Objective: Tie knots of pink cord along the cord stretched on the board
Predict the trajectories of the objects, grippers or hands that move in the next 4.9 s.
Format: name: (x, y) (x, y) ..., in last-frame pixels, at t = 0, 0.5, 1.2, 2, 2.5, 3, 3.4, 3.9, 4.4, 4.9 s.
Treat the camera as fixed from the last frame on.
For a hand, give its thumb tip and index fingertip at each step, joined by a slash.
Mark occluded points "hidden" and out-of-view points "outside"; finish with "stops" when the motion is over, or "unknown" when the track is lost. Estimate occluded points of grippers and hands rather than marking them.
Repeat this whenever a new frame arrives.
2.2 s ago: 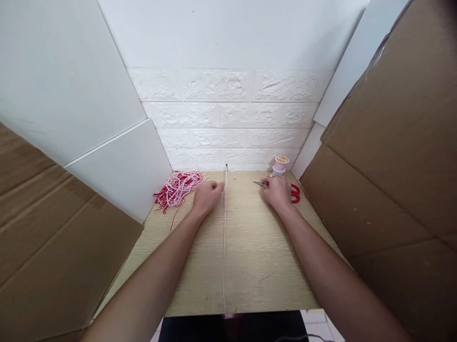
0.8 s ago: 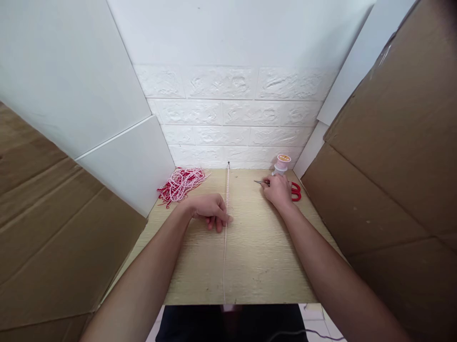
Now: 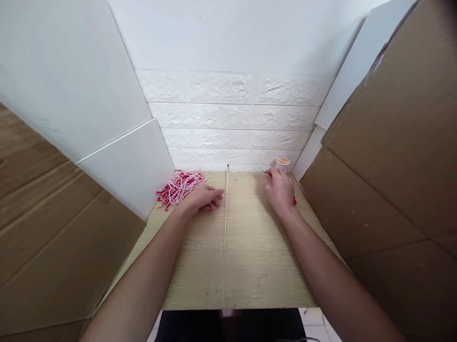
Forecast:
red-handled scissors: (293, 199) (281, 177) (242, 198) (228, 178) (217, 241) (220, 243) stops
left hand: (228, 191)/(221, 200) (223, 181)/(221, 188) (249, 199)/(250, 209) (225, 168)/(230, 184) (221, 232)/(229, 244) (225, 235)/(231, 249) (227, 233)/(229, 252) (229, 233)/(231, 253) stops
right hand: (269, 175)/(266, 175) (290, 165)/(286, 163) (253, 173)/(253, 175) (231, 211)/(232, 212) (234, 209)/(235, 211) stops

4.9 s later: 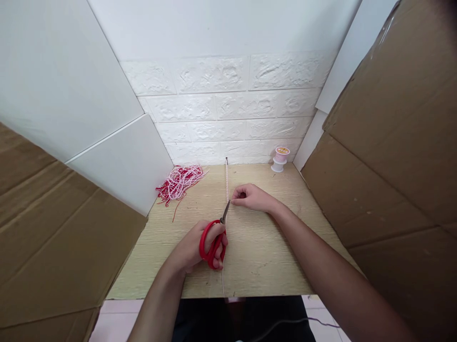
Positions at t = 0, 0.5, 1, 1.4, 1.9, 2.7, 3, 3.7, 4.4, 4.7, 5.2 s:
red-handled scissors: (216, 237) (216, 238) (200, 219) (199, 220) (199, 218) (197, 219) (197, 219) (217, 210) (256, 189) (259, 193) (258, 196)
left hand: (228, 227)/(229, 247) (229, 230)/(228, 249) (210, 207)/(213, 219) (211, 206)/(214, 218) (212, 205)/(215, 218) (213, 206)/(214, 217) (213, 206)/(214, 217) (230, 207)/(230, 216) (256, 197)/(252, 196) (256, 199)/(255, 198) (256, 202)/(255, 203)
right hand: (233, 203)/(234, 204) (234, 203)/(234, 204) (235, 200)/(235, 201) (246, 189)/(246, 192) (255, 182)/(253, 185) (279, 172)/(277, 170) (261, 171)/(260, 172) (255, 168)/(252, 171) (252, 170)/(253, 178) (254, 175)/(258, 185) (265, 172)/(266, 178)

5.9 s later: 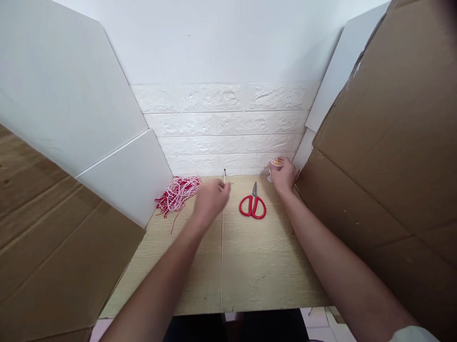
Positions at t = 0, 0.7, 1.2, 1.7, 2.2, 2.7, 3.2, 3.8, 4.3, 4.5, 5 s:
spool of pink cord: (276, 165) (273, 159) (242, 186) (237, 190) (257, 181) (247, 183) (235, 191) (240, 190) (238, 194) stops
left hand: (232, 186)/(228, 195) (231, 231)/(220, 233) (220, 254)/(217, 222) (227, 202)/(219, 200) (232, 209)/(223, 222) (227, 199)/(219, 211) (227, 198)/(231, 188) (230, 195)/(230, 198) (232, 193)/(230, 190) (235, 193)/(236, 190) (233, 193)/(231, 193)
right hand: (274, 166)/(278, 160) (270, 161)/(271, 153) (241, 185)/(243, 178) (237, 189)/(239, 179) (255, 180)/(258, 174) (247, 183)/(247, 176) (239, 192)/(235, 182) (246, 180)/(241, 182) (242, 189)/(241, 179) (241, 191)/(241, 178) (240, 201)/(236, 181)

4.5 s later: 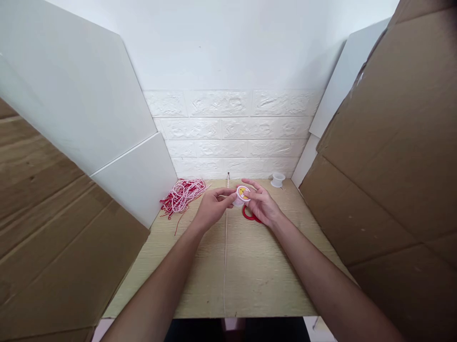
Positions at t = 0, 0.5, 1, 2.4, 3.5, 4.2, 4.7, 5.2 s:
left hand: (239, 195)/(240, 192) (237, 195)/(235, 195) (227, 191)/(228, 192) (193, 176)/(195, 182) (233, 198)/(233, 199) (218, 198)/(221, 179) (230, 200)/(225, 206) (192, 181)/(190, 188)
right hand: (245, 193)/(245, 181) (244, 203)/(240, 184) (236, 199)/(237, 182) (242, 197)/(242, 180) (243, 201)/(238, 183) stops

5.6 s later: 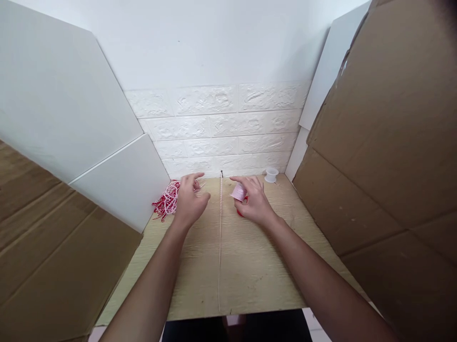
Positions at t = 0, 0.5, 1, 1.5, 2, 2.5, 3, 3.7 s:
red-handled scissors: (241, 209) (241, 209) (241, 209) (241, 209) (241, 209) (241, 209) (246, 212) (228, 199)
spool of pink cord: (239, 192) (238, 192) (239, 191) (238, 192) (242, 188) (249, 186) (257, 184) (264, 186)
left hand: (208, 194)/(204, 177) (224, 197)/(223, 198) (199, 192)/(201, 188) (228, 197)/(228, 194) (193, 190)/(194, 194) (246, 215)/(247, 211) (250, 219)/(239, 217) (233, 203)/(232, 210)
right hand: (240, 201)/(230, 180) (240, 201)/(230, 180) (241, 201)/(231, 179) (239, 201)/(230, 181) (243, 197)/(236, 176) (249, 190)/(242, 181) (258, 187)/(252, 179) (266, 191)/(261, 185)

